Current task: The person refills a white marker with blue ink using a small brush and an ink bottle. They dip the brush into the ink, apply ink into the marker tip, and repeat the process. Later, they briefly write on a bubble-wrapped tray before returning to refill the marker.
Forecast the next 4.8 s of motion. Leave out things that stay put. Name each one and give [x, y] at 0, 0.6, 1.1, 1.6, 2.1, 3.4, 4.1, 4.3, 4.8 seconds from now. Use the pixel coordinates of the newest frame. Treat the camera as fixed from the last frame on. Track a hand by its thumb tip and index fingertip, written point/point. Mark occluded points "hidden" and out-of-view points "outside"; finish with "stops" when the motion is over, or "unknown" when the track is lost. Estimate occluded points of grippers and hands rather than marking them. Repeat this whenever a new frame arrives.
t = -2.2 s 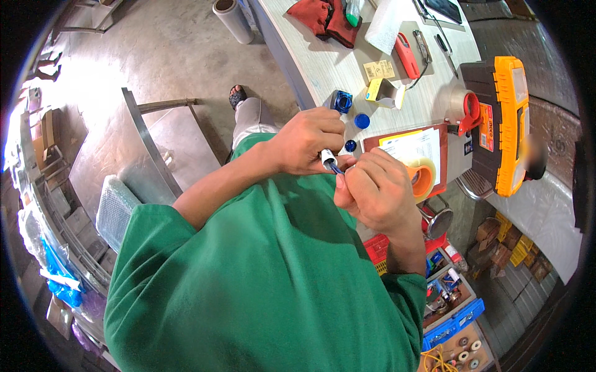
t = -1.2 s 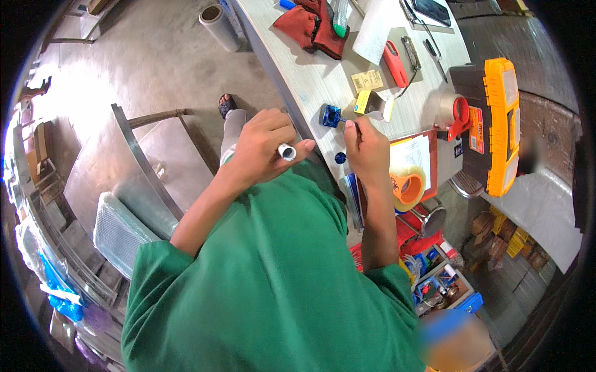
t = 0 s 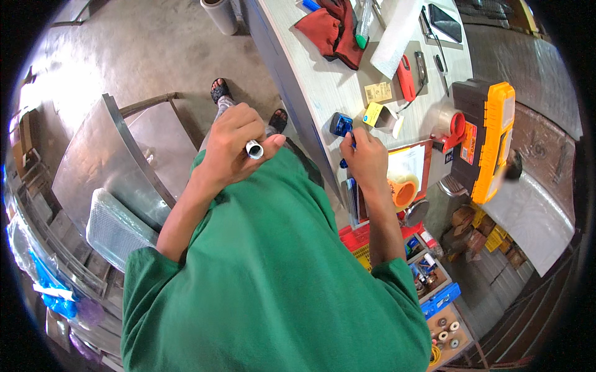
white marker: [253, 149] [252, 148] [252, 142] [253, 138] [252, 136] [260, 136] [256, 143] [257, 144] [264, 143]
left hand: [281, 139]/[254, 142] [277, 139]/[251, 143] [277, 132]/[251, 136] [282, 128]/[252, 131] [282, 126]/[251, 130] [290, 127]/[260, 130] [285, 135]/[257, 137] [285, 136]/[257, 138] [292, 136]/[263, 137]
right hand: [348, 135]/[355, 141] [348, 134]/[356, 141] [348, 133]/[356, 141] [348, 135]/[356, 143] [348, 134]/[356, 142] [345, 133]/[353, 142] [348, 136]/[355, 144] [346, 136]/[356, 144] [363, 134]/[361, 145]

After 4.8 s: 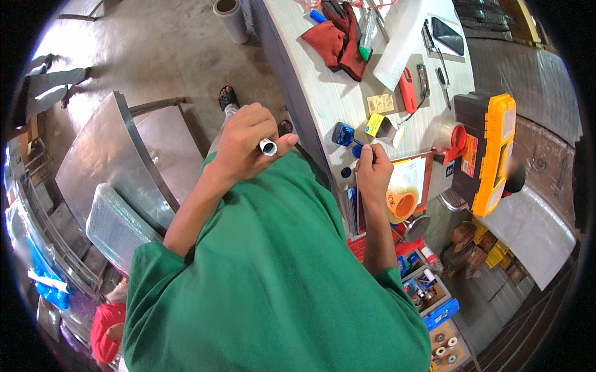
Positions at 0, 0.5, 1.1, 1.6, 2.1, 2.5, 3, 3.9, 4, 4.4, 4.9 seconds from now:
white marker: [267, 147] [284, 144] [273, 152] [275, 158] [278, 158] [281, 157] [286, 152] stops
small blue brush: [362, 144] [373, 150] [310, 176] [298, 182] [296, 178] [297, 175] [302, 172] [302, 160] [300, 160] [293, 159] [293, 163]
left hand: [294, 141]/[267, 141] [309, 141]/[282, 142] [301, 138]/[272, 141] [304, 144]/[274, 146] [304, 146]/[276, 148] [307, 147]/[278, 144] stops
right hand: [365, 144]/[362, 156] [383, 152]/[374, 164] [305, 183]/[322, 184] [302, 187]/[320, 197] [303, 189]/[320, 199] [305, 186]/[322, 197] [306, 178]/[326, 190] [299, 165]/[315, 163] [298, 165]/[310, 161] [300, 173]/[306, 168] [298, 173]/[308, 175]

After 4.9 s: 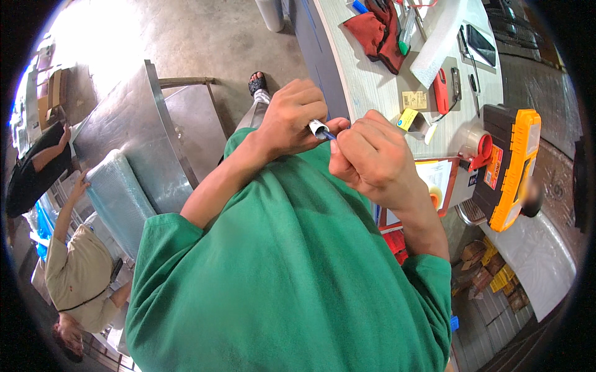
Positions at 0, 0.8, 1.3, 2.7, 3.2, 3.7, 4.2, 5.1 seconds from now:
white marker: [318, 128] [308, 125] stops
small blue brush: [331, 137] [407, 137] [386, 137] [385, 129] [386, 133] [387, 137] [389, 133] [391, 132]
left hand: [343, 128]/[315, 121] [337, 118]/[309, 119] stops
right hand: [334, 149]/[345, 150] [408, 139]/[407, 146] [381, 131]/[389, 137] stops

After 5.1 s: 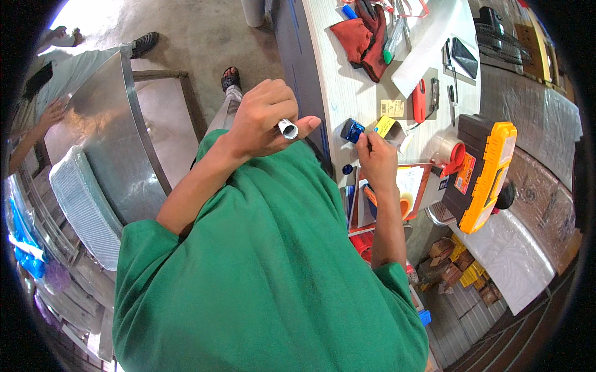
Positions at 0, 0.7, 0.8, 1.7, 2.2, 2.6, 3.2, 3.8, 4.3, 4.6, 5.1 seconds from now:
small blue brush: [366, 139] [363, 137] [363, 137] [363, 139] [364, 141] [364, 140] [370, 146] [384, 149] [337, 158] [327, 160] [317, 155]
left hand: [315, 125]/[286, 122] [318, 126]/[287, 121] [318, 126]/[287, 121] [313, 121]/[284, 123] [315, 123]/[285, 122] [315, 122]/[286, 123] [320, 126]/[293, 124] [323, 127]/[298, 125] stops
right hand: [360, 136]/[368, 146] [359, 135]/[367, 145] [358, 135]/[366, 145] [359, 139]/[366, 145] [357, 139]/[365, 147] [358, 137]/[367, 147] [370, 150]/[367, 158] [388, 153]/[380, 159] [334, 166]/[342, 168] [322, 165]/[336, 164] [323, 162]/[334, 165]

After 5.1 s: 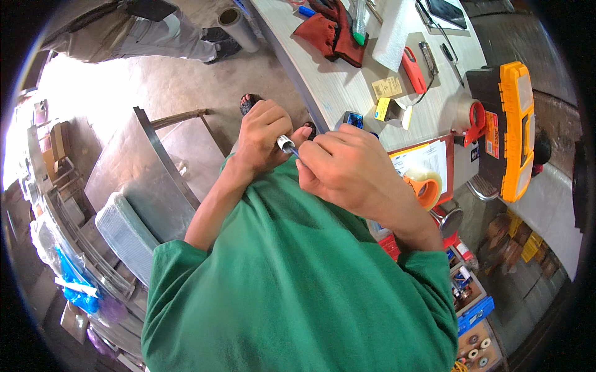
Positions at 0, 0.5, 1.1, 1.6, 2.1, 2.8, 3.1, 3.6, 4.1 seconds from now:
white marker: [285, 143] [285, 143] [289, 144] [287, 142] [284, 139] [269, 138] [263, 134] [234, 114] [265, 157]
small blue brush: [296, 154] [293, 149] [297, 148] [295, 144] [290, 142] [391, 126] [375, 139] [357, 126] hidden
left hand: [306, 131]/[287, 133] [303, 136]/[287, 132] [304, 142]/[288, 135] [302, 140]/[286, 134] [305, 133]/[284, 131] [297, 123]/[275, 132] [298, 121]/[284, 127] [236, 85]/[252, 111] [294, 132]/[277, 151]
right hand: [305, 159]/[314, 159] [302, 157]/[305, 150] [303, 158]/[310, 153] [295, 151]/[316, 149] [292, 149]/[309, 145] [397, 135]/[384, 139] [380, 146]/[372, 153] [355, 130]/[364, 137] [343, 155]/[357, 130]

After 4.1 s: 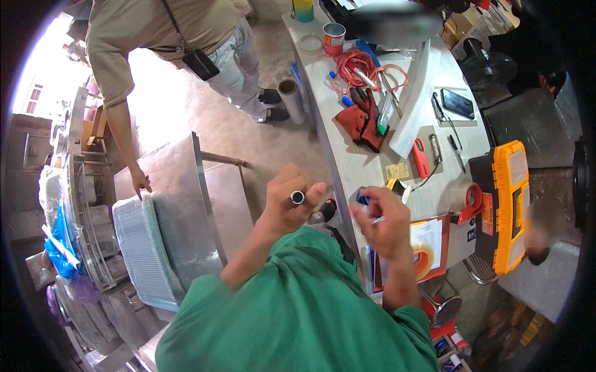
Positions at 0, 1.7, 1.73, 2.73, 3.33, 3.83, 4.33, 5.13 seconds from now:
white marker: [297, 197] [163, 201] [162, 204] [157, 223] [152, 233] [144, 271] [151, 241] [150, 273]
left hand: [320, 185]/[306, 196] [189, 226]/[188, 219] [187, 227]/[184, 219] [165, 245]/[167, 236] [154, 253]/[161, 242] [147, 262]/[161, 235] [183, 265]/[188, 260] [194, 294]/[196, 304]
right hand: [350, 209]/[363, 193] [153, 187]/[162, 183] [151, 189]/[159, 184] [146, 212]/[152, 209] [141, 222]/[148, 216] [136, 278]/[144, 252] [146, 238]/[148, 233] [151, 277]/[151, 275]

